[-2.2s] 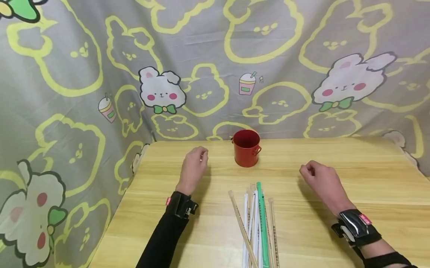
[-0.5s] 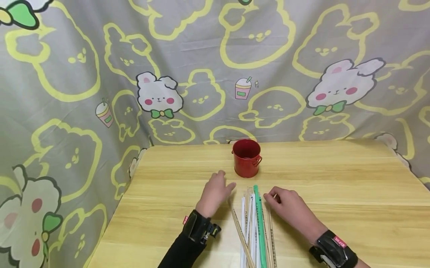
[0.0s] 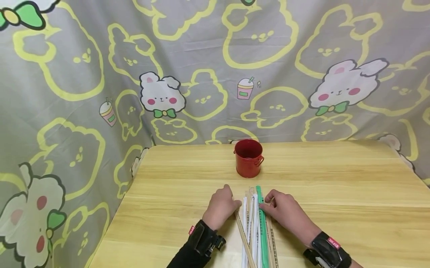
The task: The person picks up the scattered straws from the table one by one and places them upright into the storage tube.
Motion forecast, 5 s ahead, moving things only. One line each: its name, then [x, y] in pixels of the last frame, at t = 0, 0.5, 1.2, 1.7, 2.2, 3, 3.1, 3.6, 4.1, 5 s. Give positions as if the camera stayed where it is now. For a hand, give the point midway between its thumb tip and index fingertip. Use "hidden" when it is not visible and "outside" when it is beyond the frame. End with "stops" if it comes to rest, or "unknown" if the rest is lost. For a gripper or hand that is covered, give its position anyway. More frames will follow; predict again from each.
brown paper-wrapped straw: [244, 236] [243, 236] [239, 183] [239, 146] [236, 145] [239, 153] stops
brown paper-wrapped straw: [273, 238] [273, 238] [273, 238] [278, 238] [278, 236] [279, 226] [279, 225] [275, 210] [269, 179] [276, 143]
left hand: [240, 202] [239, 200] [237, 153] [229, 130] [233, 133] [236, 149] [235, 152] [240, 174] [243, 185] [248, 199]
right hand: [267, 205] [271, 203] [272, 205] [273, 204] [272, 205] [274, 192] [273, 191] [274, 171] [285, 145] [306, 131]

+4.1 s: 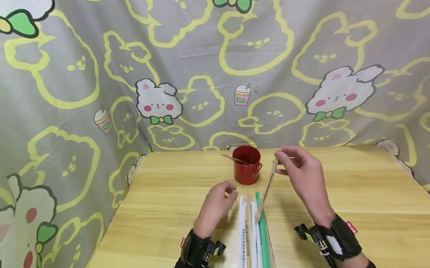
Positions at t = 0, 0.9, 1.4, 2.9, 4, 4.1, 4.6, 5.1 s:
brown paper-wrapped straw: [267, 187] [274, 150] [258, 156] [262, 151] stops
white paper-wrapped straw: hidden [243, 229] [243, 228] [242, 204] [240, 151] [240, 151] [239, 154] [257, 155]
left hand: [241, 192] [246, 206] [248, 215] [252, 191] [245, 154] [246, 154] [242, 158] [238, 182]
right hand: [283, 152] [304, 137] [273, 151] [269, 179] [259, 206] [258, 206] [256, 210] [257, 203]

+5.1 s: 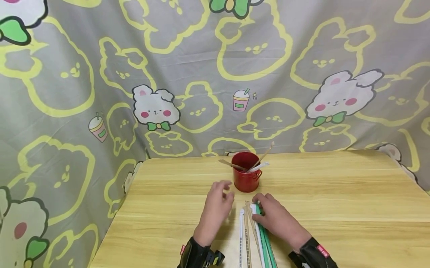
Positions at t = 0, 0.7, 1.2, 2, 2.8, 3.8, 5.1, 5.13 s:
green wrapped straw: [267, 240] [265, 234] [265, 225] [267, 204] [280, 159] [257, 167] [262, 158] [262, 158]
white wrapped straw with print: [241, 241] [241, 241] [240, 243] [239, 243] [236, 242] [232, 239] [226, 169] [226, 167]
left hand: [238, 189] [250, 221] [250, 221] [244, 222] [244, 221] [245, 215] [220, 160] [219, 159]
right hand: [257, 211] [260, 204] [261, 199] [267, 180] [293, 156] [264, 170] [266, 186] [266, 187]

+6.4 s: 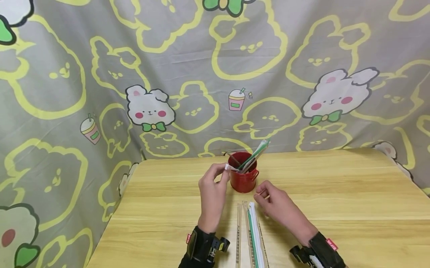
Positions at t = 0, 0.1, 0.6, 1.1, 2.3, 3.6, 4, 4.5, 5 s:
white paper-wrapped straw: [258, 237] [258, 237] [259, 237] [263, 233] [271, 167] [257, 168] stops
brown paper-wrapped straw: [239, 238] [239, 238] [239, 238] [239, 238] [239, 238] [237, 239] [235, 239] [233, 228] [227, 195]
left hand: [234, 168] [233, 168] [234, 191] [242, 219] [246, 225] [239, 228] [242, 219] [239, 200] [221, 170]
right hand: [261, 196] [260, 200] [256, 213] [261, 206] [294, 159] [274, 164] [279, 169] [271, 182] [266, 187]

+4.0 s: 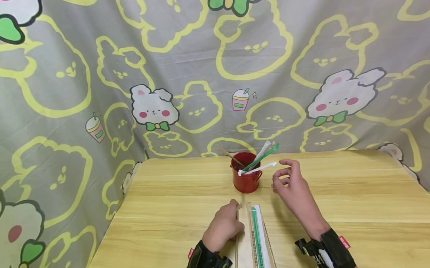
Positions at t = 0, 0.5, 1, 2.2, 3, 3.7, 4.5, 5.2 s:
brown paper-wrapped straw: [237, 239] [236, 229] [230, 195] [235, 171] stops
white paper-wrapped straw: [262, 239] [262, 239] [262, 239] [262, 239] [262, 239] [260, 237] [263, 208] [281, 168]
left hand: [244, 219] [243, 200] [224, 170] [231, 171] [233, 169] [238, 198] [244, 211] [248, 215]
right hand: [282, 170] [275, 183] [270, 188] [264, 193] [259, 211] [258, 208] [273, 178] [307, 166]

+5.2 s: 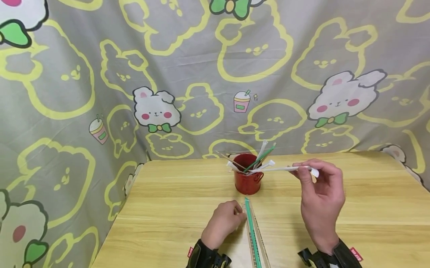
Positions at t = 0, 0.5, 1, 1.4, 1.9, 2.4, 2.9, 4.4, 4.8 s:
white paper-wrapped straw: [282, 169] [257, 173] stops
green wrapped straw: [253, 234] [253, 234] [251, 233] [245, 233] [242, 230] [242, 231] [244, 234] stops
brown paper-wrapped straw: [251, 240] [251, 240] [249, 240] [243, 238] [241, 234] [240, 234] [242, 231] [236, 179] [239, 178]
left hand: [249, 217] [250, 216] [251, 216] [246, 216] [248, 220] [248, 220] [251, 212] [234, 175] [240, 176]
right hand: [308, 167] [271, 173] [273, 174] [272, 179] [269, 184] [268, 185] [266, 188] [255, 210] [254, 212]

